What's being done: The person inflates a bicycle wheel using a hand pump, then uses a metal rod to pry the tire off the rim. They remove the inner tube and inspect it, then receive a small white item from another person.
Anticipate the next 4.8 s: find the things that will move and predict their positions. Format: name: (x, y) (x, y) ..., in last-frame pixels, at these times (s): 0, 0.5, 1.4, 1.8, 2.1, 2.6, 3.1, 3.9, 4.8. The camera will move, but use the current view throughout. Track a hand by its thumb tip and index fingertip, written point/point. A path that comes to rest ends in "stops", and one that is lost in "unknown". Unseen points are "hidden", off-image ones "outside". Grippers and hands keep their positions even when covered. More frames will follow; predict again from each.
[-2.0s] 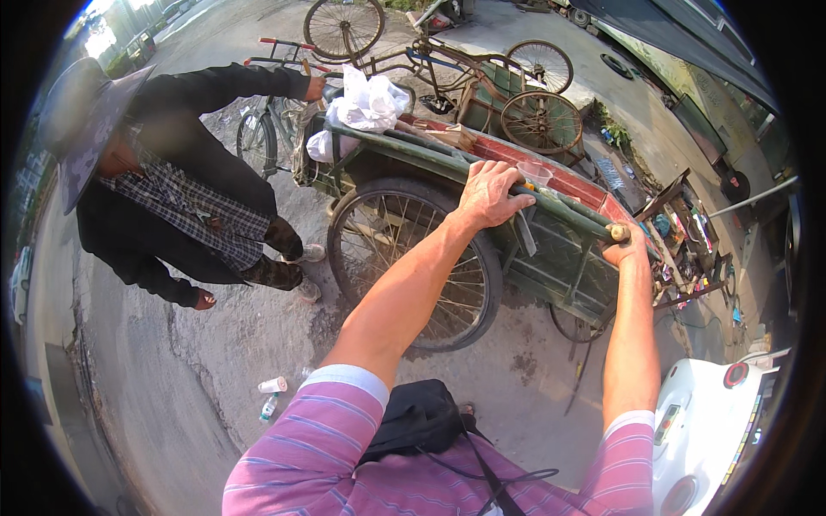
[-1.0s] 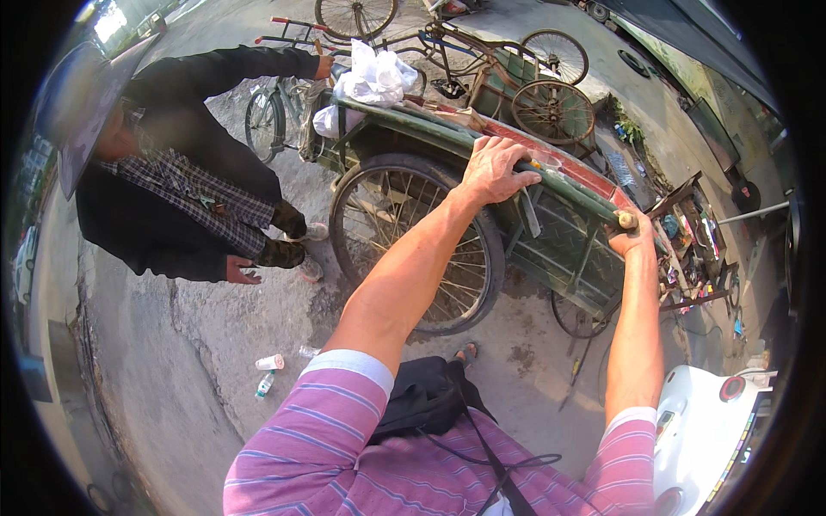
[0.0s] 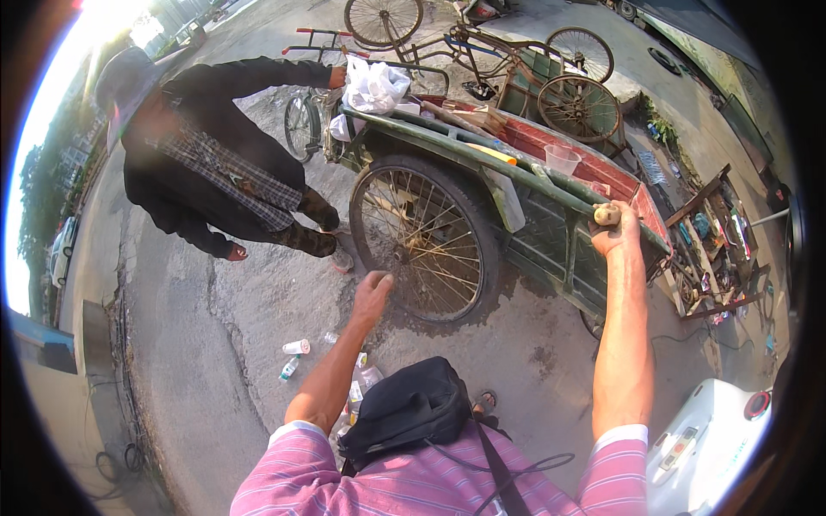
green cargo tricycle with red-lined bed: (480, 170) (484, 183) (485, 201) (481, 233) (478, 218) stops
wooden-handled screwdriver: (607, 215) (584, 214) (528, 335) (515, 371) (542, 397) (628, 402) (619, 406) (619, 405) (645, 431)
left hand: (384, 286)/(385, 286) (369, 473)/(369, 476) outside outside outside outside outside outside outside
right hand: (609, 196)/(606, 199) (596, 201)/(595, 203) (538, 318)/(528, 318) (524, 355)/(510, 359) (534, 366)/(523, 380) (622, 381)/(616, 383) (610, 387)/(605, 390) (616, 392)/(612, 394) (633, 435)/(633, 437)

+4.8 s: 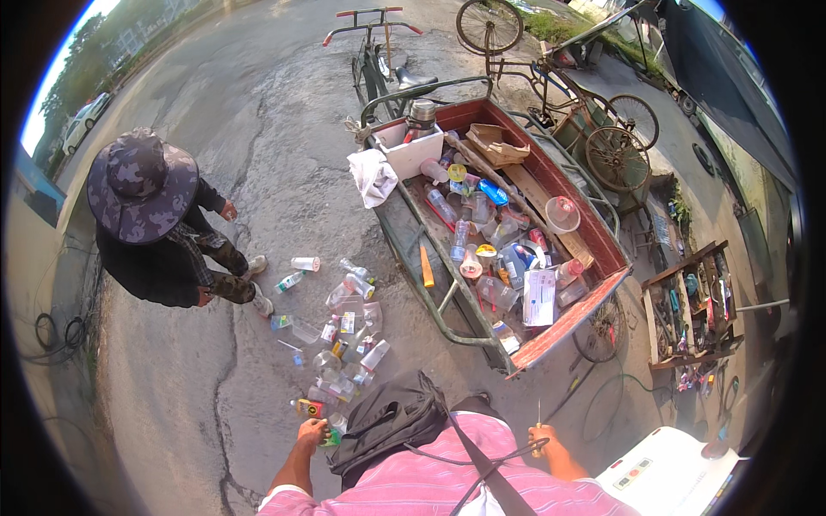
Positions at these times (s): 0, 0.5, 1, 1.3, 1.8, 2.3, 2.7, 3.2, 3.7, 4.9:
wooden-handled screwdriver: (538, 432) (547, 439) (566, 459) (553, 478) (567, 473) (613, 460) (606, 463) (633, 441) (669, 402) hidden
left hand: (325, 421)/(325, 424) (350, 430)/(347, 431) (395, 416)/(391, 415) (430, 386)/(423, 388) (456, 373)/(449, 376) (520, 391)/(509, 392) (552, 370)/(543, 373) (566, 337)/(559, 341) (576, 389)/(571, 394) (601, 433)/(593, 438)
right hand: (529, 431)/(528, 433) (541, 441)/(539, 445) (561, 461)/(558, 463) (551, 474)/(547, 476) (566, 471)/(562, 473) (612, 458)/(609, 460) (605, 463)/(603, 464) (634, 438)/(631, 440) (667, 402)/(665, 405) (666, 402)/(663, 404)

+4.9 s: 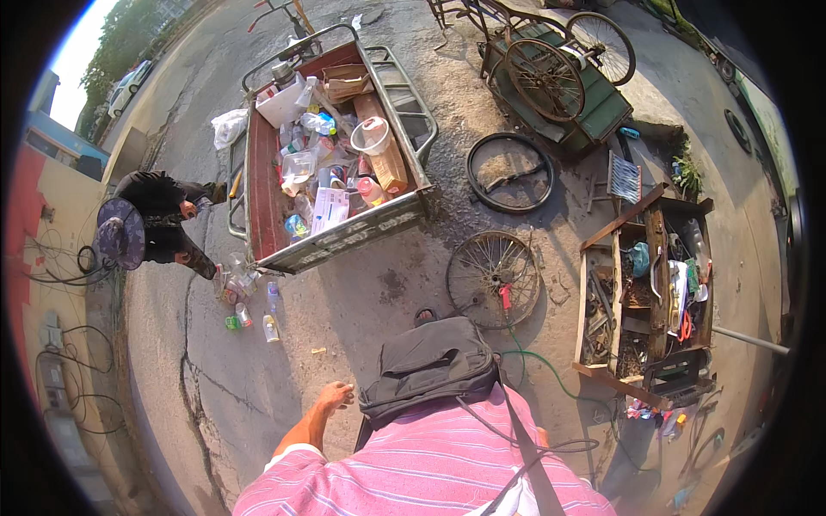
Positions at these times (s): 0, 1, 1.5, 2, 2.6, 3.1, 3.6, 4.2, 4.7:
left hand: (352, 384)/(351, 389) (321, 348)/(322, 353) (328, 372)/(329, 377) (331, 391)/(332, 394) (327, 355)/(327, 358) (331, 295)/(331, 299) (352, 312)/(350, 316) (357, 330)/(354, 335) (342, 298)/(342, 304)
right hand: (532, 421)/(531, 422) (514, 413)/(515, 412) (540, 407)/(540, 407) (546, 416)/(544, 416) (540, 410)/(538, 410) (509, 421)/(508, 421) (540, 412)/(536, 412) (565, 393)/(563, 394) (548, 375)/(546, 376)

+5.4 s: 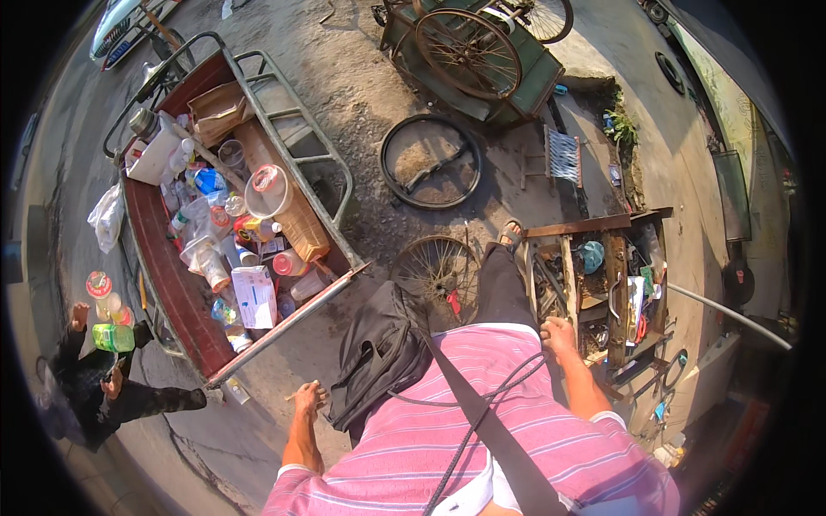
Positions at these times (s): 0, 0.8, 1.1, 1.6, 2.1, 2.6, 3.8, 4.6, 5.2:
black inner tube: (435, 166) (435, 166) (435, 166) (435, 166) (435, 166) (435, 166) (427, 169) (471, 155) (464, 171)
left hand: (317, 381)/(318, 384) (434, 309)/(429, 317) (442, 272)/(439, 281) (546, 75)/(541, 81) (562, 139)/(569, 146) (605, 188)/(605, 184) (511, 153)/(504, 158) (478, 155)/(474, 161) (466, 171)/(464, 177)
right hand: (547, 324)/(545, 320) (595, 131)/(589, 132) (592, 94)/(587, 94) (540, 51)/(532, 52) (506, 48)/(497, 53) (492, 77)/(488, 78) (430, 169)/(429, 166) (459, 151)/(461, 150) (459, 167)/(459, 168)

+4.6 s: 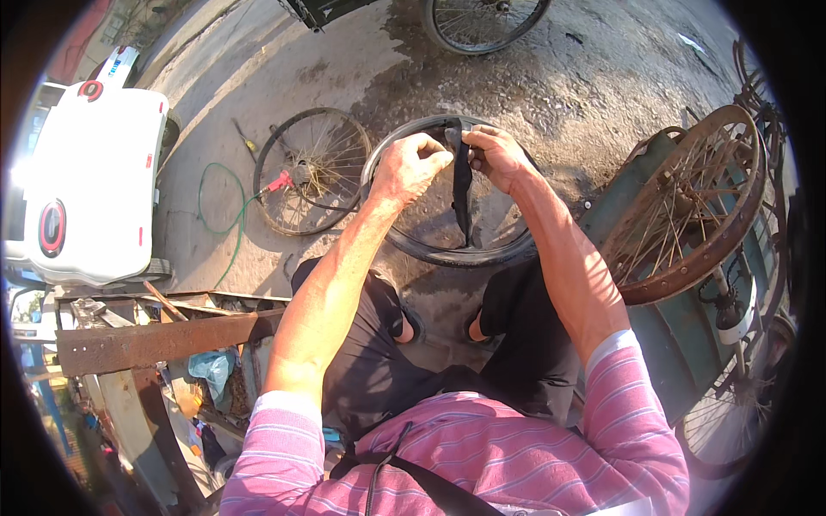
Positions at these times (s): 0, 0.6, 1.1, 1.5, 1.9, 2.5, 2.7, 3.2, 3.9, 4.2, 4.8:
black inner tube: (461, 168) (443, 184) (442, 195) (441, 195) (441, 194) (438, 185) stops
left hand: (448, 156)/(439, 155) (436, 174)/(430, 178) (426, 188)/(432, 201) (432, 182)/(420, 183) (426, 186)/(423, 189) (423, 177)/(423, 179) (424, 175)/(425, 177) (422, 189)/(420, 191) (423, 185)/(420, 185) stops
right hand: (464, 134)/(468, 140) (447, 166)/(448, 172) (449, 177)/(451, 180) (440, 182)/(444, 189) (445, 183)/(456, 182) (448, 167)/(448, 177) (450, 167)/(448, 175) (446, 180)/(449, 190) stops

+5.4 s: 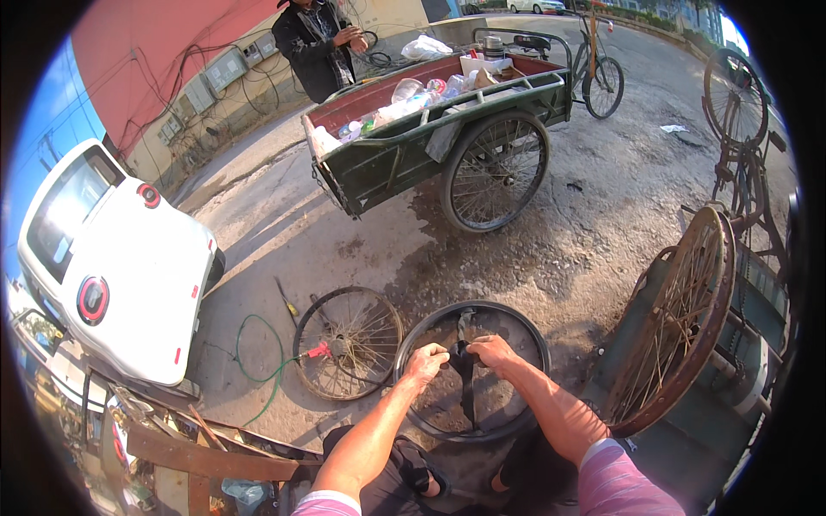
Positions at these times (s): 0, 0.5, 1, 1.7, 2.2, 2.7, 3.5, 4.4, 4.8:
left hand: (448, 355)/(449, 355) (447, 350)/(449, 351) (449, 347)/(451, 348) (448, 345)/(450, 346) (446, 341)/(448, 341) (444, 336)/(448, 336) (437, 328)/(439, 328) (431, 330)/(433, 329) (429, 337)/(431, 336)
right hand: (467, 347)/(468, 355) (469, 342)/(467, 345) (472, 339)/(470, 343) (477, 332)/(473, 337) (480, 328)/(476, 332) (482, 324)/(478, 328) (459, 356)/(473, 355) (463, 358)/(470, 356) (459, 365)/(464, 359)

